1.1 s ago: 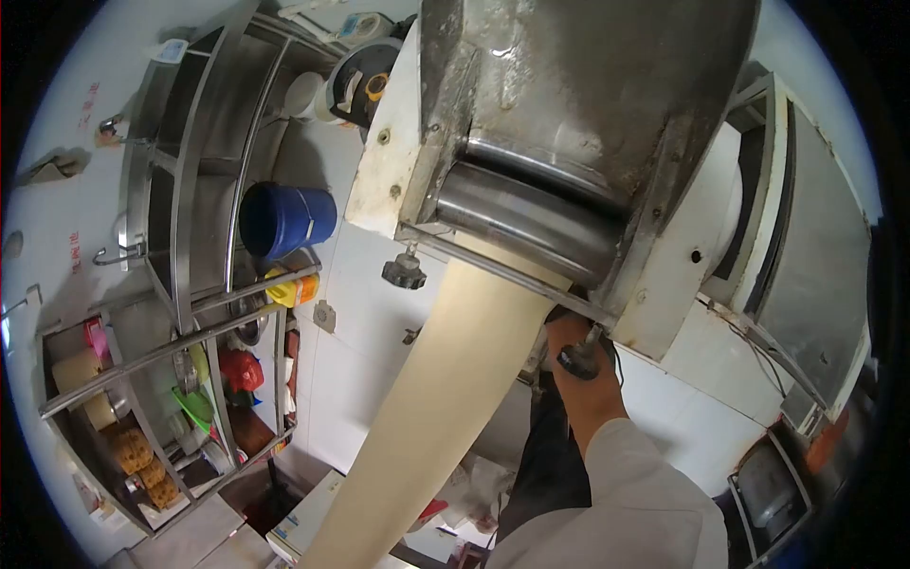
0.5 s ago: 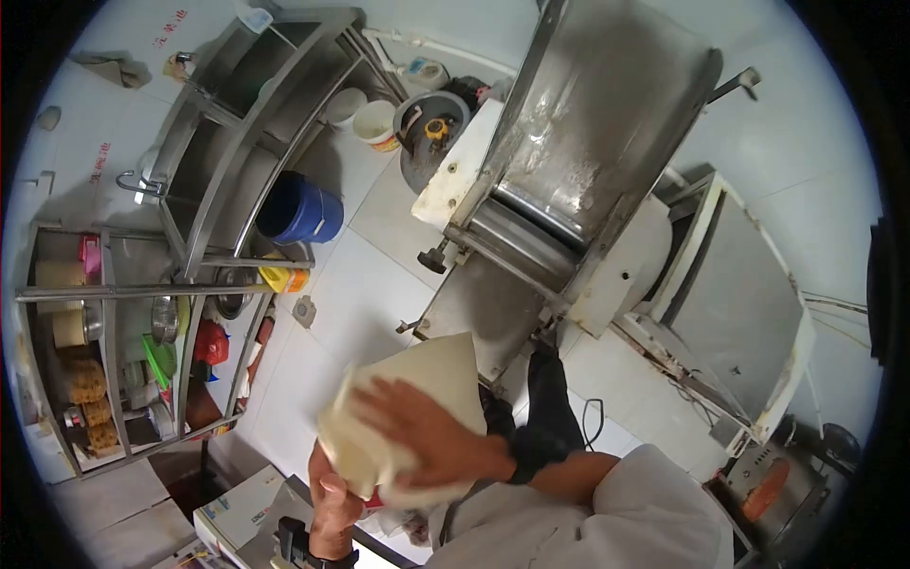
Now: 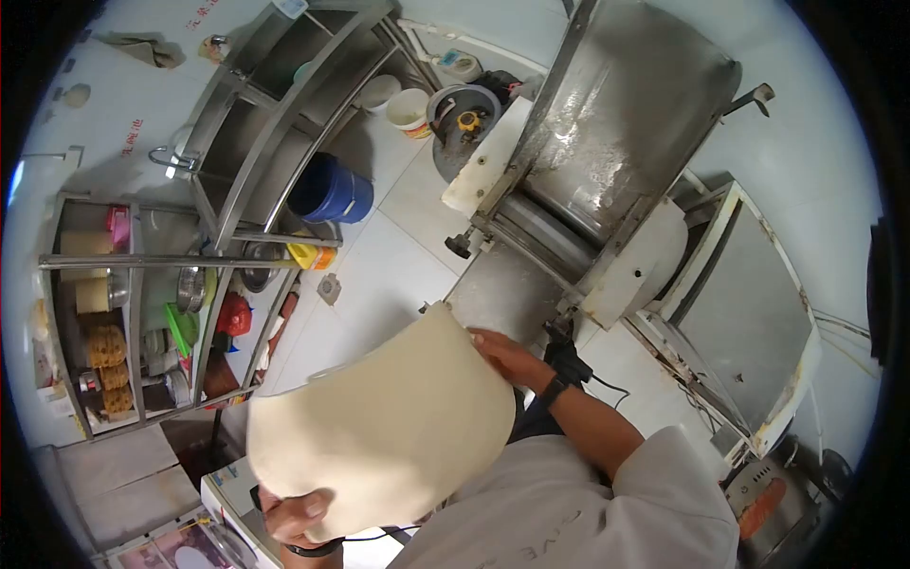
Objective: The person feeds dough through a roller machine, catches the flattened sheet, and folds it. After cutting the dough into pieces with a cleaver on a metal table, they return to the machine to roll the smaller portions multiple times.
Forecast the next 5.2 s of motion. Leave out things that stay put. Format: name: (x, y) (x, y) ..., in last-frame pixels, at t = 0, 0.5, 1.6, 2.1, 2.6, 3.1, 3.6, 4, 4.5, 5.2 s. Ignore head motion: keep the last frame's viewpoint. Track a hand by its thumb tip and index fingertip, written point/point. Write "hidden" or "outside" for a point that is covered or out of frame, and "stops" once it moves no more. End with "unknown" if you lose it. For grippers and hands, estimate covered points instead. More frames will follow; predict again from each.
pale dough sheet: (384, 430) (453, 338) (607, 127) (587, 138) (627, 165) (612, 178) (587, 202) (529, 266) (514, 283) (494, 314)
left hand: (312, 510)/(289, 428) (312, 432)/(307, 371) (506, 263)/(508, 256) (522, 230)/(539, 220) (545, 266)/(546, 253) (515, 276)/(528, 262) (497, 305)/(496, 283) (476, 336)/(473, 317) (447, 371)/(443, 349) (400, 431)/(396, 410)
right hand: (475, 341)/(461, 334) (584, 259)/(574, 241) (667, 42)/(655, 32) (655, 102)/(669, 111) (654, 102)/(675, 120) (655, 99)/(674, 115) stops

